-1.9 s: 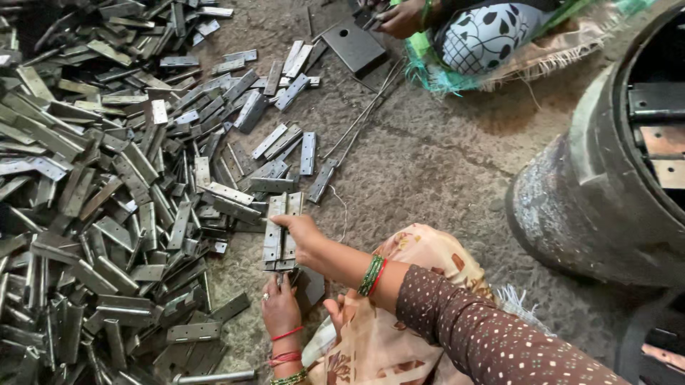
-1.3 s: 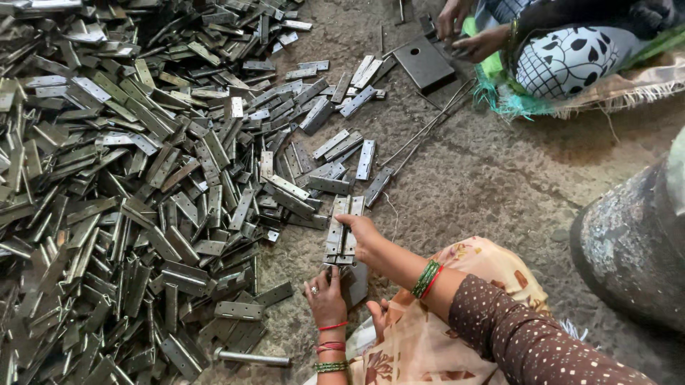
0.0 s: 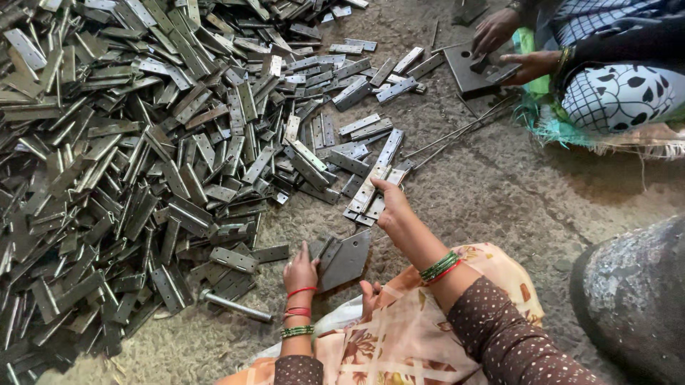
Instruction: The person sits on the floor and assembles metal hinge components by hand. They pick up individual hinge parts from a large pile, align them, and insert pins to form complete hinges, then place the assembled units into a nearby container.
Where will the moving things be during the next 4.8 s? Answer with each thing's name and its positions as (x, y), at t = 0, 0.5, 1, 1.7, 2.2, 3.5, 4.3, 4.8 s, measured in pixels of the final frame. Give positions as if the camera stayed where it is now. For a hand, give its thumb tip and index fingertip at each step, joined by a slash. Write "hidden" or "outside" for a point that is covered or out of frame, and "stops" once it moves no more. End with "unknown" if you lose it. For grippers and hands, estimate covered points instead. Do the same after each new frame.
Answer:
stack of steel hinges: (375, 195) (368, 195) (370, 193) (370, 192) (337, 245) (355, 216) (333, 228) (324, 233)
dark steel hinge: (324, 252) (324, 255) (324, 246) (322, 242) (301, 242) (283, 244) (327, 222) (322, 234)
left hand: (318, 259)/(304, 239) (319, 257)/(310, 253) (318, 248)/(313, 244) (314, 249)/(309, 247) (286, 249)/(288, 243) (300, 260)/(283, 261) (333, 247)/(327, 237) (294, 240)/(277, 224)
right hand: (373, 179)/(369, 178) (368, 180)/(364, 180) (368, 177)/(363, 178) (368, 177)/(363, 178) (339, 205)/(325, 224) (352, 204)/(349, 206) (332, 211)/(323, 220) (318, 255)/(320, 228)

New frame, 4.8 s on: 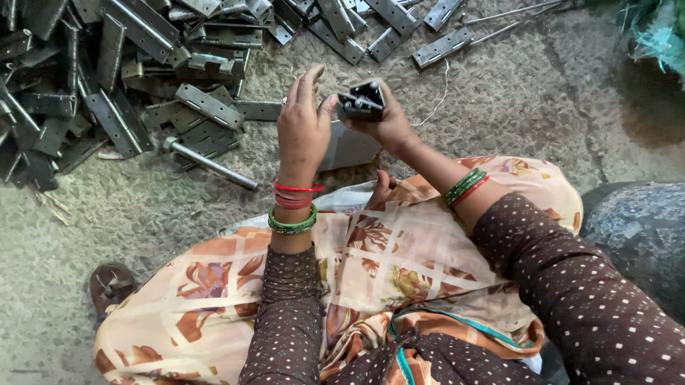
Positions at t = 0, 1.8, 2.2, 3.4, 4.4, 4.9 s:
stack of steel hinges: (362, 103) outside hidden hidden hidden hidden
dark steel hinge: (360, 103) outside hidden hidden hidden hidden
long shiny steel hinge: hidden hidden hidden hidden (288, 120) outside
right hand: (348, 127)/(358, 95) outside (655, 356)/(681, 306) (386, 63)/(384, 56) (312, 145)/(306, 141) (495, 25)/(488, 30)

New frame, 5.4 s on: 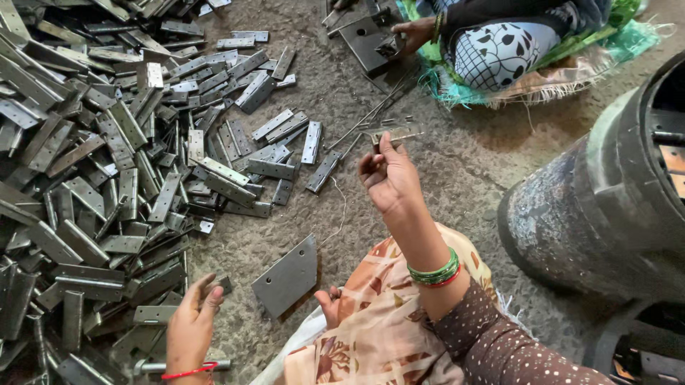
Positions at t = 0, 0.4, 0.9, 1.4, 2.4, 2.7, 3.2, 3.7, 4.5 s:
long shiny steel hinge: (387, 141) (383, 145) (382, 147) (377, 149) (259, 227) (309, 204) (274, 19) (313, 112) hidden
left hand: (220, 288)/(211, 277) (222, 286)/(214, 276) (225, 287)/(216, 277) (228, 285)/(219, 277) (263, 251)/(265, 237) (303, 218)/(304, 216) (278, 47)/(282, 46) (307, 104)/(296, 104) (205, 302)/(205, 289)
right hand: (389, 136)/(389, 141) (384, 138)/(385, 145) (382, 140)/(382, 146) (381, 141)/(381, 147) (280, 242)/(283, 236) (316, 186)/(331, 177) (347, 164)/(358, 152) (357, 157)/(367, 147) (313, 219)/(320, 197)

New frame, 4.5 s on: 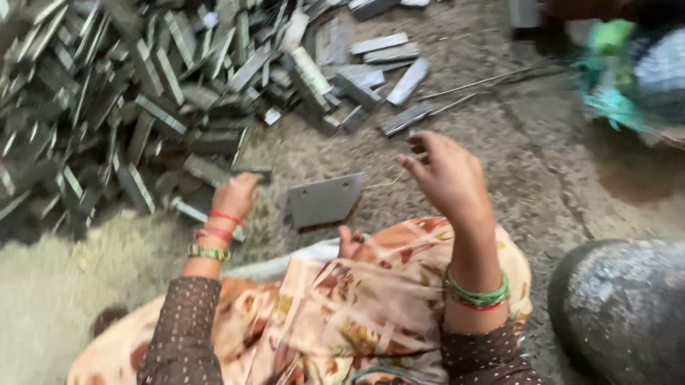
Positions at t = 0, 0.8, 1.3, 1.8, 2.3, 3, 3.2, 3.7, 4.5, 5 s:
grey steel hinge: (209, 171) (168, 181) (263, 175) (308, 186) (314, 176) (314, 190) (311, 189) (327, 180) (331, 171) (333, 173)
brass-tinted steel hinge: hidden hidden (191, 177) (191, 177) (191, 177) (191, 177) (191, 177) (209, 173) (305, 173) (288, 152)
left hand: (258, 187)/(263, 176) (214, 182)/(219, 180) (275, 168)/(277, 167) (317, 185)/(316, 181) (316, 167)/(313, 158) (195, 173)/(195, 168) (194, 175)/(192, 167) (207, 175)/(206, 170) (312, 188)/(299, 169) (288, 164)/(282, 152)
right hand: (398, 157)/(415, 140) (333, 200)/(334, 179) (333, 197)/(330, 179) (326, 187)/(327, 173) (328, 154)/(318, 165) (325, 162)/(314, 171) (323, 161)/(312, 171) (338, 147)/(328, 159) (343, 141)/(334, 152) (344, 141)/(334, 153)

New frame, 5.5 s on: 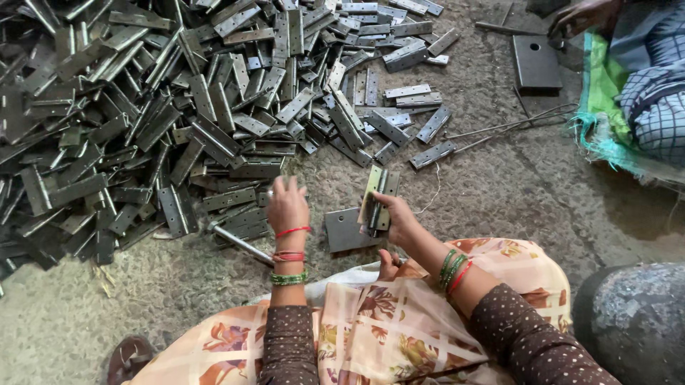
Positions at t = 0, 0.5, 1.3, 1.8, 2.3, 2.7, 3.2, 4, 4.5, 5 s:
grey steel hinge: (381, 203) (388, 206) (400, 197) (409, 190) (400, 198) hidden hidden hidden hidden hidden
brass-tinted steel hinge: (377, 197) (385, 200) (398, 192) (408, 185) (399, 196) (372, 203) (387, 196) (383, 203) (390, 193) (393, 192)
silver steel hinge: (246, 222) (262, 216) (322, 188) (369, 218) (343, 184) (365, 216) (376, 209) (372, 217) (380, 207) (385, 204)
dark folded steel hinge: (288, 200) (288, 200) (288, 200) (288, 200) (288, 200) (288, 200) (288, 200) (293, 214) (332, 201) (352, 220)
left hand: (304, 191)/(294, 181) (271, 222)/(260, 214) (316, 197)/(316, 185) (352, 217)/(357, 209) (343, 194)/(332, 178) (278, 196)/(260, 182) (281, 207)/(284, 196) (285, 219)/(285, 204) (325, 212)/(321, 199) (339, 227)/(338, 219)
right hand: (375, 192)/(366, 200) (385, 195)/(378, 201) (396, 185)/(389, 189) (406, 179)/(399, 181) (403, 174)/(388, 184) (372, 199)/(369, 203) (386, 191)/(382, 194) (383, 197)/(380, 199) (393, 183)/(387, 184) (399, 175)/(391, 176)

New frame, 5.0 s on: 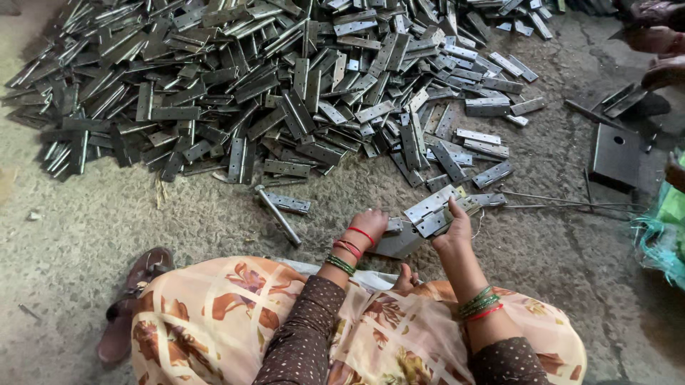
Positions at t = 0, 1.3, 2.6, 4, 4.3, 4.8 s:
silver steel hinge: (435, 212) (434, 213) (438, 208) (415, 204) stops
dark folded steel hinge: (390, 226) (448, 210) (449, 210) (423, 205) stops
bluish steel hinge: (287, 202) (295, 206) (386, 228) (420, 217) (418, 219) (413, 214)
large dark steel hinge: (296, 114) (296, 114) (296, 114) (296, 114) (295, 109) (292, 128)
left hand: (378, 225)/(379, 218) (298, 197)/(302, 196) (386, 229)/(389, 223) (323, 130)/(308, 117) (310, 120)/(297, 114) (308, 139)/(304, 137)
right hand: (452, 197)/(445, 196) (450, 201)/(444, 203) (451, 199)/(446, 200) (425, 196)/(420, 197) stops

